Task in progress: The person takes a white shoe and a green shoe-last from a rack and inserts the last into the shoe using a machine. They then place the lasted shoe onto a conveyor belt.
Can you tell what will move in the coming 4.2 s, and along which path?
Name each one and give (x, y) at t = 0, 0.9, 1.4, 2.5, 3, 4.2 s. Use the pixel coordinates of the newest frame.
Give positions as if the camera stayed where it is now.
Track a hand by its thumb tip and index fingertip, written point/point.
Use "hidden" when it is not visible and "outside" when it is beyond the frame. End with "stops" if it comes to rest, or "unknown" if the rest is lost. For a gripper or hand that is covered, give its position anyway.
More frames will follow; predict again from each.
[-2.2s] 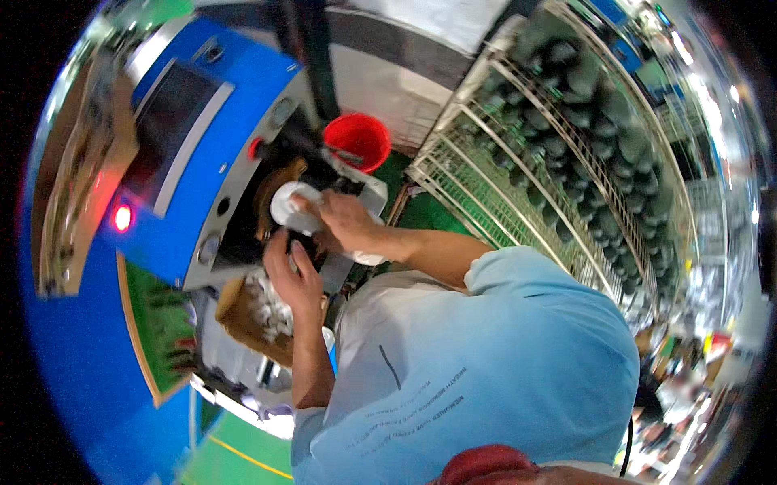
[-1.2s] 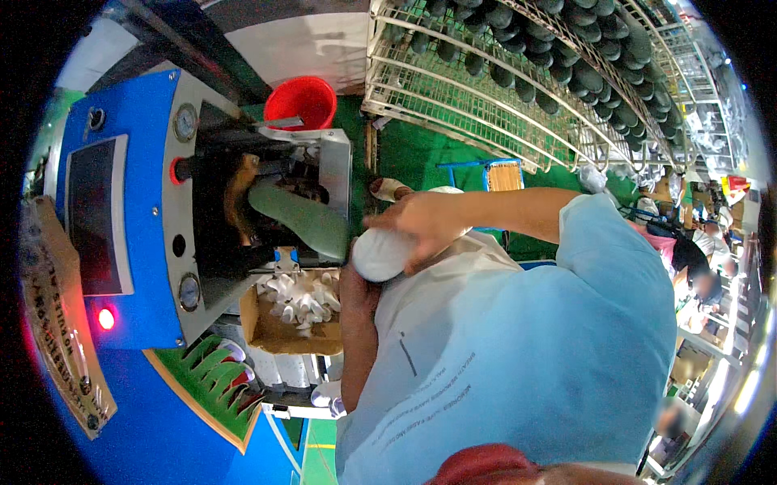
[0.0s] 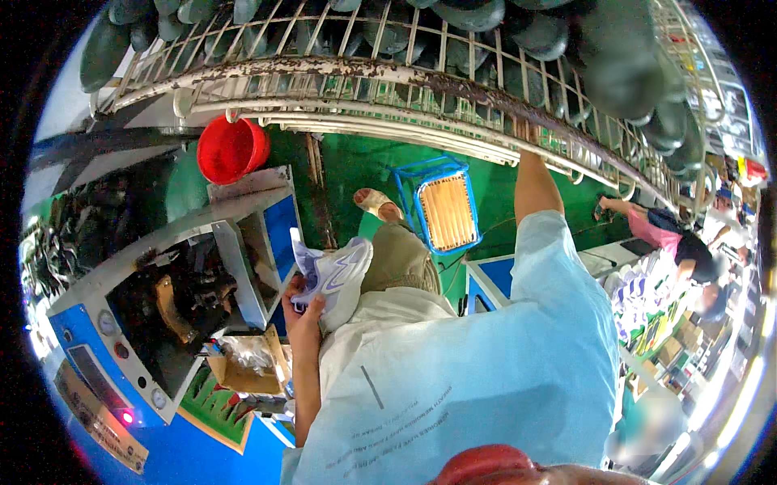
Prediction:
white and lavender sneaker: (291, 427) (291, 427) (328, 422) hidden hidden hidden
white and lavender sneaker: (331, 276) (272, 416) (319, 408) hidden hidden hidden
white and lavender sneaker: hidden (234, 386) (234, 386) (234, 386) (236, 376) (202, 402)
left hand: (317, 295)/(300, 283) (300, 428)/(300, 422) (337, 407)/(341, 407) (299, 378)/(295, 382) (234, 363)/(241, 374) (222, 372)/(228, 368)
right hand: (512, 117)/(526, 116) (301, 189)/(304, 187) (256, 266)/(244, 254) (153, 410)/(141, 409) (166, 404)/(148, 402) (220, 392)/(162, 371)

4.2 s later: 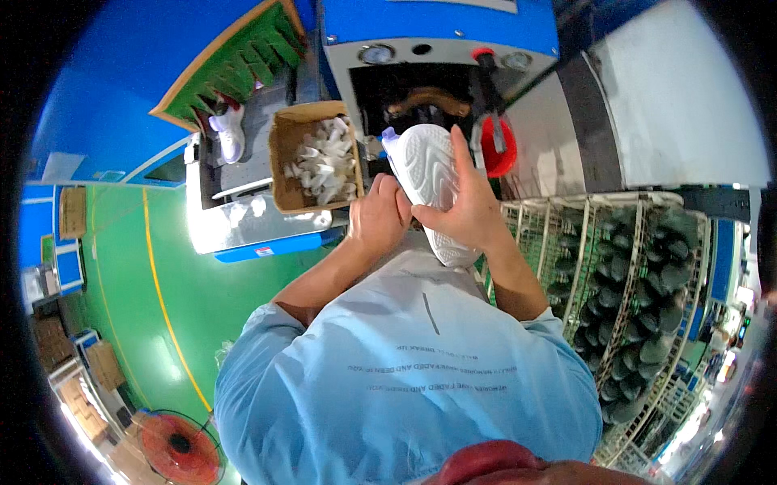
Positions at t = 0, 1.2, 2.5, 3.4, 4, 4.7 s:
white and lavender sneaker: (430, 184) (461, 166) (444, 209) (414, 237) (422, 257) (387, 229)
green shoe last: hidden hidden (445, 154) (505, 337) hidden hidden
left hand: (410, 192)/(393, 186) (438, 181)/(433, 186) (424, 190)/(433, 217) (407, 223)/(398, 220) (413, 240)/(426, 235) (352, 229)/(356, 222)
right hand: (423, 206)/(466, 127) (464, 153)/(483, 126) (440, 235)/(477, 200) (489, 337)/(501, 346) (504, 393)/(500, 400) (471, 278)/(477, 263)

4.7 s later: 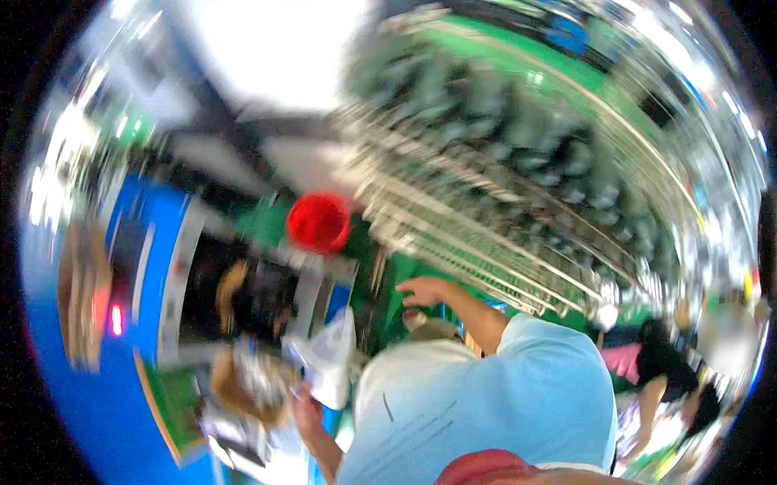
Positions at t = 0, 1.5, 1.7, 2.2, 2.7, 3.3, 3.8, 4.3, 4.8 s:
white and lavender sneaker: (325, 358) hidden hidden hidden (270, 456) stops
white and lavender sneaker: hidden hidden hidden (346, 356) (349, 321) (348, 263) (328, 262) (311, 255) (377, 293)
left hand: (304, 388)/(305, 380) (227, 326)/(229, 328) (262, 330)/(262, 333) (307, 332)/(304, 338) (266, 368)/(281, 362) (285, 341)/(288, 335) (281, 318)/(286, 316) (267, 371)/(278, 369) (281, 328)/(318, 324)
right hand: (404, 306)/(399, 289) (169, 358)/(152, 340) (210, 412)/(172, 362) (272, 324)/(256, 312) (307, 315)/(286, 297) (281, 295)/(269, 256) (261, 306)/(237, 279) (259, 298)/(233, 277) (329, 347)/(297, 337)

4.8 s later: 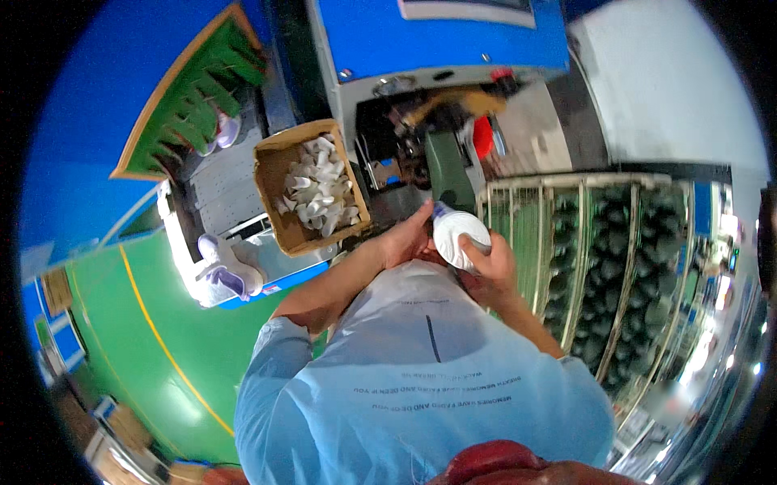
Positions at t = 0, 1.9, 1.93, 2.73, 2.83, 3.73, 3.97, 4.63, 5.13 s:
white and lavender sneaker: (227, 270) (227, 270) (227, 270) (222, 278) (231, 292) hidden hidden hidden hidden
white and lavender sneaker: (460, 236) (473, 298) (468, 297) (240, 259) (250, 275) hidden hidden hidden hidden
white and lavender sneaker: (227, 129) (227, 129) (227, 129) (227, 129) (227, 129) (227, 129) (227, 129) (233, 156) (227, 166)
left hand: (431, 202)/(460, 235) (473, 302)/(461, 299) (467, 300)/(455, 299) (262, 287)/(253, 287) (269, 302)/(260, 302) (305, 433)/(307, 433) (265, 264)/(255, 259) (247, 159)/(220, 161) (223, 170)/(213, 165)
right hand: (462, 266)/(461, 237) (532, 352)/(540, 354) (530, 343)/(538, 344) (448, 232)/(447, 213) (443, 230)/(440, 210) (363, 211)/(350, 198) (387, 76)/(398, 40) (387, 114)/(401, 75) (364, 91)/(376, 56)

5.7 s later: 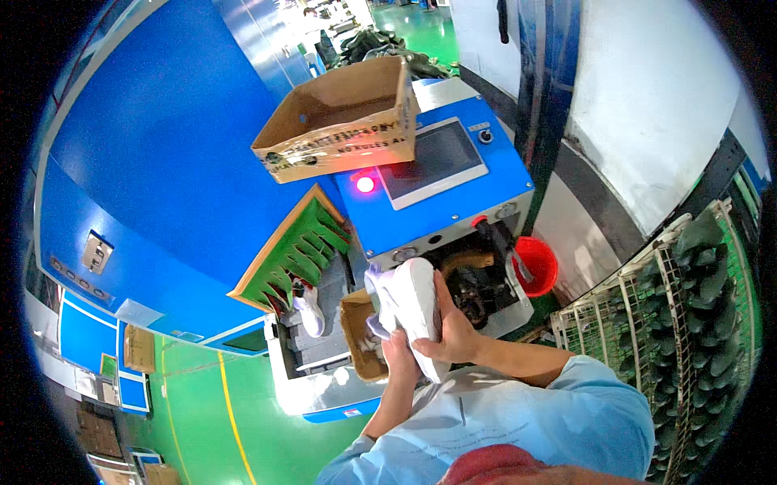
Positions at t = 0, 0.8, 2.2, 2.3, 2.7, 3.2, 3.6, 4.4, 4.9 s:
white and lavender sneaker: (408, 309) (489, 343) (479, 291) (479, 291) (478, 323) (480, 382) (481, 356) (319, 357) (324, 385)
green shoe last: hidden hidden hidden hidden hidden (473, 312) (590, 334) hidden hidden
left hand: (397, 329)/(395, 311) (455, 330)/(459, 326) (412, 337)/(419, 344) (413, 343)/(420, 350) (457, 330)/(478, 345) (471, 364)/(481, 369) (456, 345)/(459, 347) (314, 386)/(316, 384) (325, 347)/(322, 350)
right hand: (416, 346)/(441, 271) (502, 346)/(486, 309) (473, 296)/(480, 259) (473, 298)/(479, 261) (486, 347)/(493, 312) (477, 326)/(481, 316) (599, 350)/(583, 345) (532, 296)/(530, 300) (390, 260)/(396, 232)

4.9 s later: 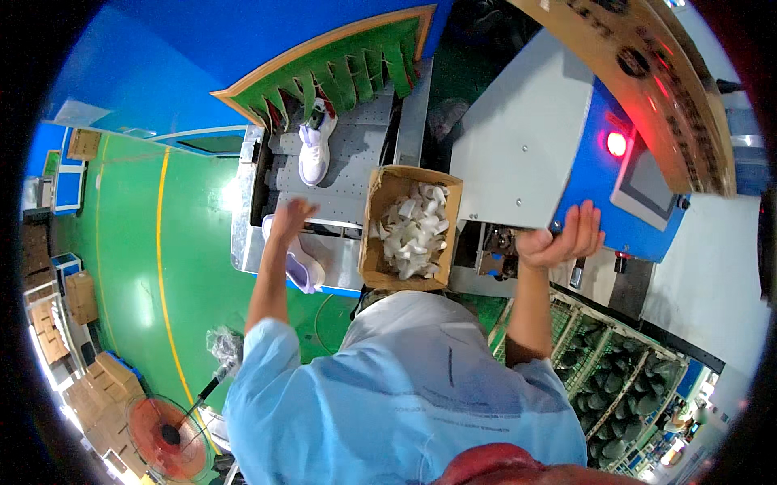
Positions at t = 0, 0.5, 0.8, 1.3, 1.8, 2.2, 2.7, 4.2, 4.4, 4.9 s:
white and lavender sneaker: (316, 148) (326, 155) (348, 210) (515, 339) (541, 345) (527, 342) (548, 293) (493, 351) (481, 322) (512, 339)
green shoe last: hidden hidden hidden hidden hidden hidden hidden (526, 289) (529, 294) (555, 360)
left hand: (316, 210)/(308, 211) (319, 147)/(314, 147) (316, 216)/(329, 196) (476, 338)/(477, 301) (509, 317)/(504, 321) (502, 306)/(498, 303) (510, 291)/(510, 289) (489, 324)/(487, 331) (472, 308)/(473, 305) (494, 325)/(490, 321)
right hand: (547, 234)/(574, 207) (532, 236)/(565, 209) (468, 277)/(531, 246) (524, 317)/(514, 294) (547, 344)/(542, 315) (532, 342)/(542, 300) (542, 285)/(570, 255) (524, 312)/(528, 291) (527, 319)/(532, 289) (555, 367)/(561, 352)

